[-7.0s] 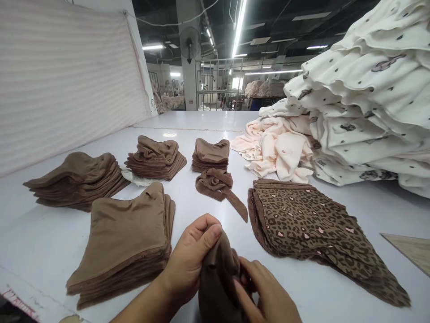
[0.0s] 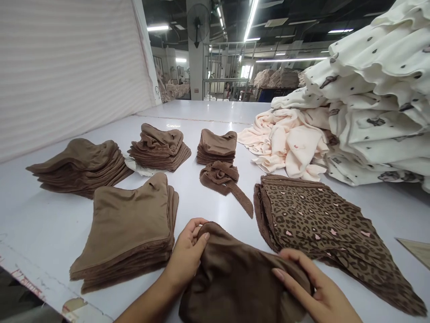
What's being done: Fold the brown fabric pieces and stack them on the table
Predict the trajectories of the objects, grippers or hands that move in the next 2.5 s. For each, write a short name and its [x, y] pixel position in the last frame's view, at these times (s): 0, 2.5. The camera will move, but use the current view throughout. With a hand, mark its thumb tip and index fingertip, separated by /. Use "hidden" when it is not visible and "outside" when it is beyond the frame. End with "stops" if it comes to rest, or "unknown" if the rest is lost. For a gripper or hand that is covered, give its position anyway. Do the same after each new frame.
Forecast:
plain brown fabric piece: [241, 280] [142, 209]
right hand: [276, 265]/[277, 258] [387, 252]/[393, 260]

